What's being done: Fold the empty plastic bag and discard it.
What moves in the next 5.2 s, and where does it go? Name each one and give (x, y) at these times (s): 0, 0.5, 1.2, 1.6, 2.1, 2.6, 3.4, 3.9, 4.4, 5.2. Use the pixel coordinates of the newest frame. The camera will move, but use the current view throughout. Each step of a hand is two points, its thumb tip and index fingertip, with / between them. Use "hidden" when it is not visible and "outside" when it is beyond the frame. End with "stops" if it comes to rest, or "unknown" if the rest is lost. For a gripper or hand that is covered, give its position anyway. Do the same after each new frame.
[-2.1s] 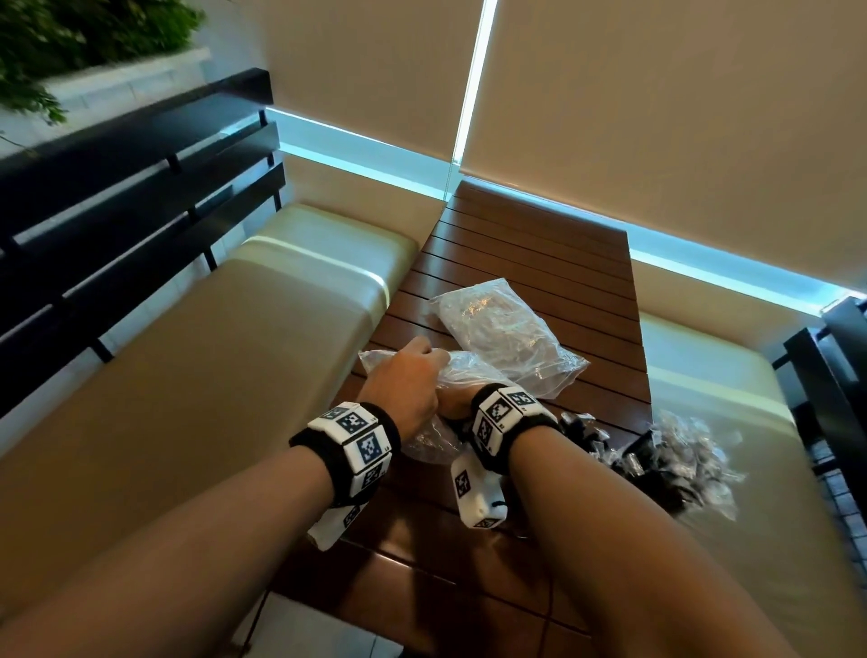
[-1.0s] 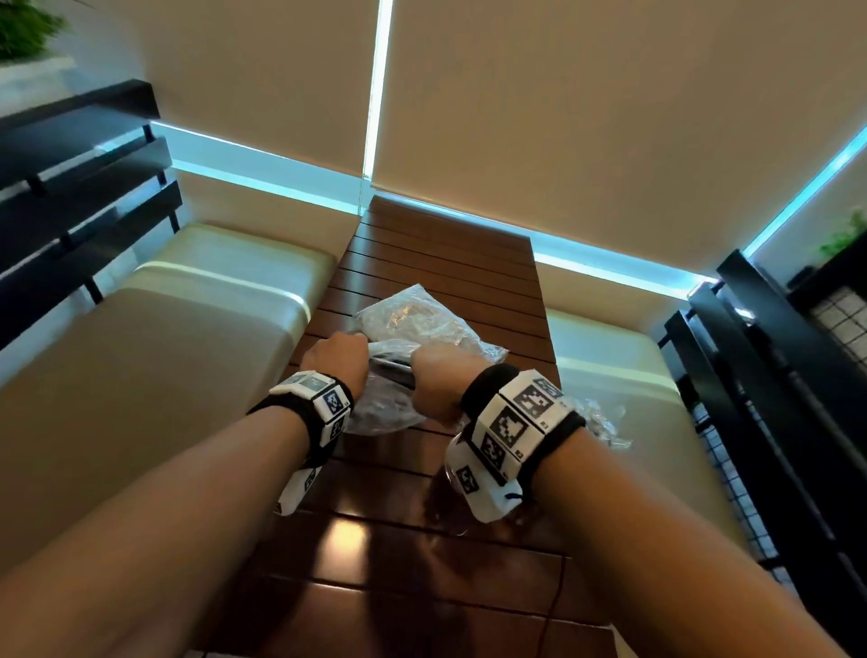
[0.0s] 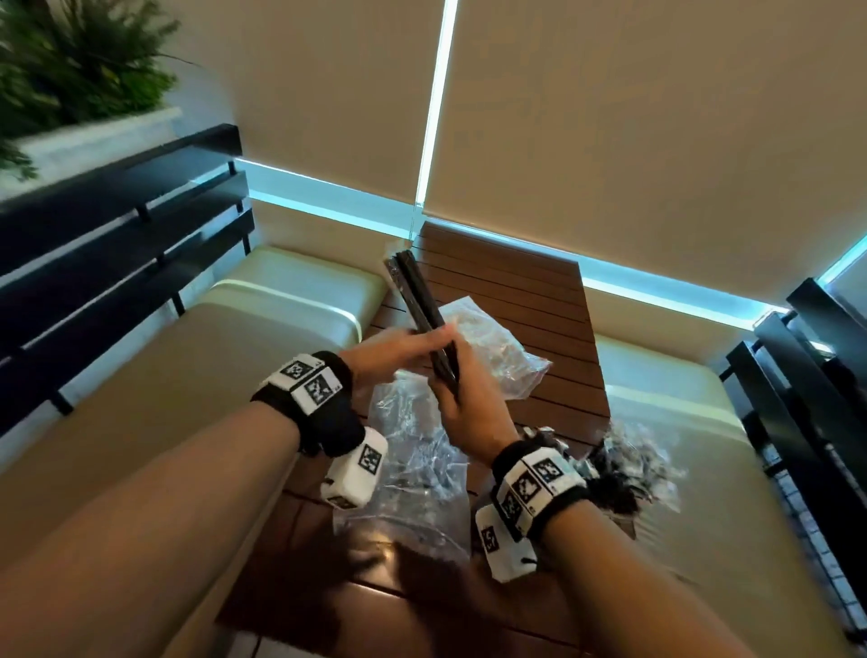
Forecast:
bundle of wrapped black straws: (431, 326) (409, 311) (462, 328) (499, 347) (528, 382) (518, 373) (514, 409) (514, 436) hidden hidden
left hand: (460, 334)/(459, 360) (421, 329)/(414, 321) (471, 333)/(470, 329) (547, 337)/(517, 350) (571, 363)/(552, 373) (565, 365)/(531, 374) (549, 405)/(530, 408) (550, 454)/(533, 438) (536, 491)/(514, 438) (532, 497)/(513, 436)
right hand: (436, 377)/(437, 332) (465, 305)/(460, 287) (467, 230)/(447, 261) (514, 460)/(538, 390) (513, 485)/(536, 439) (509, 457)/(529, 421) (533, 432)/(525, 418) (536, 463)/(524, 425) (507, 427)/(497, 418) (493, 439)/(515, 400)

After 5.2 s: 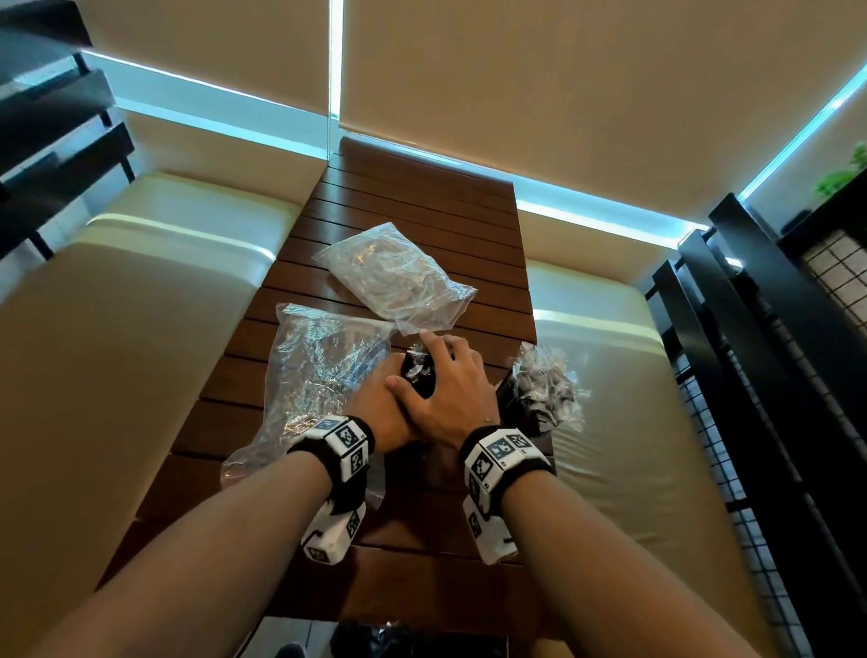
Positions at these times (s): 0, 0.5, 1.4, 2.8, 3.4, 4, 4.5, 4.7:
clear plastic zip bag: (312, 384) (312, 384) (311, 383) (321, 395) (321, 381) (323, 396) (288, 359) (288, 359)
bundle of wrapped black straws: hidden hidden hidden hidden (327, 360) (386, 267) (298, 227) (329, 238)
left hand: (442, 431)/(424, 370) (441, 393)/(427, 356) (289, 399)/(314, 387) (305, 382)/(309, 366) (286, 342)/(289, 332) (341, 407)/(324, 351) (344, 203)/(330, 225) (358, 253)/(340, 259)
right hand: (394, 376)/(421, 332) (403, 339)/(410, 320) (334, 478)/(335, 488) (301, 421)/(317, 415) (355, 380)/(363, 378) (399, 319)/(408, 306) (292, 348)/(314, 290) (415, 147)/(415, 129)

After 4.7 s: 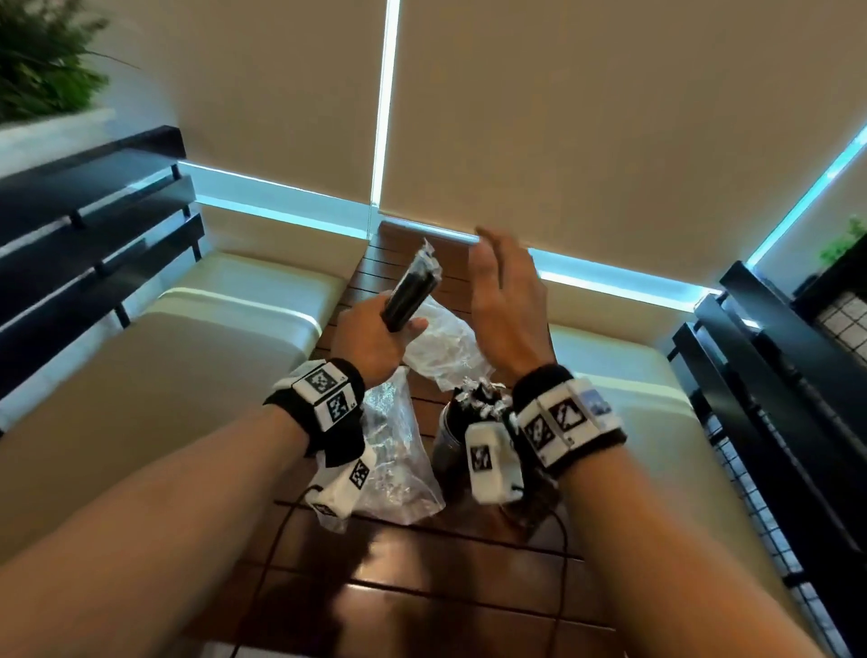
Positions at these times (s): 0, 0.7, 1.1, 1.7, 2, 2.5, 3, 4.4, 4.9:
clear plastic zip bag: (390, 452) (390, 452) (390, 452) (390, 452) (390, 452) (390, 452) (390, 452) (360, 405) (349, 409)
bundle of wrapped black straws: (402, 305) (417, 330) (445, 335) (447, 337) (442, 344) (458, 383) hidden hidden hidden
left hand: (424, 317)/(410, 321) (462, 320)/(435, 334) (484, 327)/(460, 344) (482, 328)/(464, 343) (478, 342)/(457, 354) (491, 395)/(469, 387) (495, 364)/(498, 364) (370, 408)/(383, 400) (358, 439)/(391, 412)
right hand: (481, 242)/(477, 229) (452, 425)/(482, 362) (444, 429)/(484, 394) (447, 431)/(478, 383) (447, 431)/(477, 379) (459, 430)/(475, 380) (444, 427)/(475, 384) (381, 456)/(384, 466) unknown

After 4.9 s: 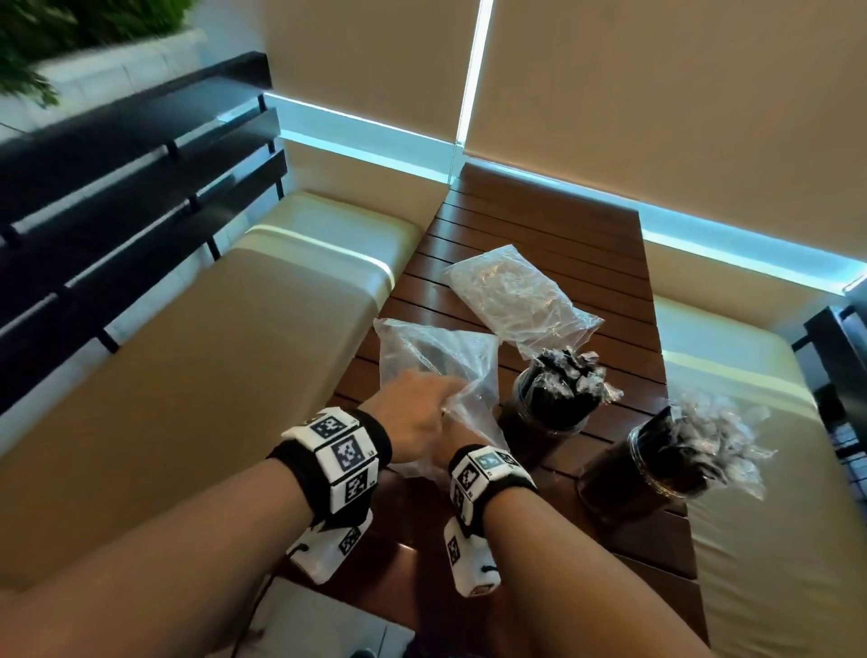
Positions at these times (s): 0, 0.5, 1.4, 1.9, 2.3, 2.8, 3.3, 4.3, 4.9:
clear plastic zip bag: (440, 384) (458, 398) (444, 360) stops
bundle of wrapped black straws: hidden hidden (525, 287) (473, 247) (543, 271) (520, 296) (544, 289) (571, 301) (552, 345)
left hand: (434, 407)/(473, 381) (436, 399)/(472, 382) (500, 344)/(506, 305) (526, 236)/(502, 255) (578, 280)/(565, 285) (588, 287)/(541, 307) (600, 276)/(572, 291) (620, 298)/(596, 303) (592, 359)/(566, 347)

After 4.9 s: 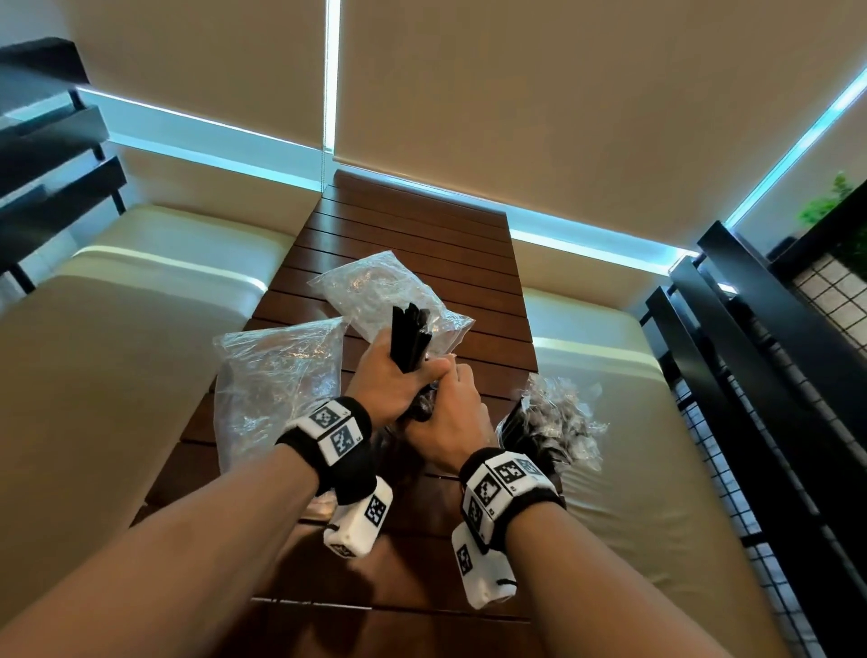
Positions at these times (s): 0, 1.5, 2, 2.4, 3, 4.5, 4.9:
left hand: (447, 361)/(425, 353) (431, 449)/(419, 415) (421, 440)/(410, 416) (424, 446)/(416, 409) (431, 447)/(412, 386) (397, 428)/(410, 410) (263, 430)/(265, 399)
right hand: (393, 415)/(424, 370) (376, 335)/(372, 330) (377, 373)/(374, 363) (357, 351)/(372, 349) (398, 358)/(413, 342) (385, 359)/(400, 328) (287, 487)/(282, 458)

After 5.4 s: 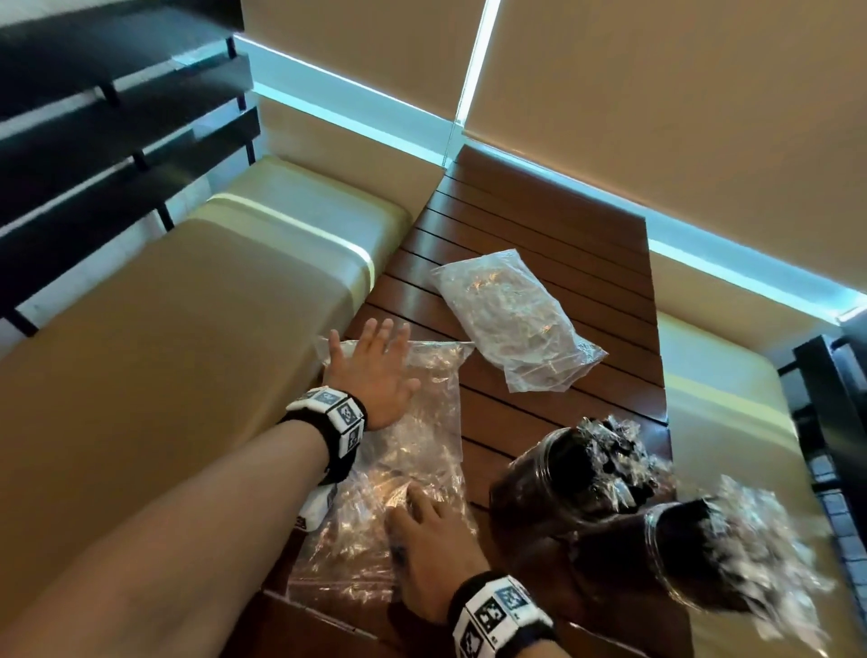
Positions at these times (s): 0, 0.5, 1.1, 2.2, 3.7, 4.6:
clear plastic zip bag: (393, 461) (397, 370) (383, 445) (387, 431) (380, 440) (360, 449)
left hand: (412, 378)/(402, 326) (366, 304)/(370, 290) (332, 538)/(354, 520) (295, 484)/(322, 457) (344, 441)/(337, 439) (338, 429)/(301, 418)
right hand: (400, 560)/(393, 523) (423, 377)/(436, 299) (407, 552)/(395, 540) (427, 495)/(417, 471) (426, 468)/(416, 447) (408, 469)/(399, 461)

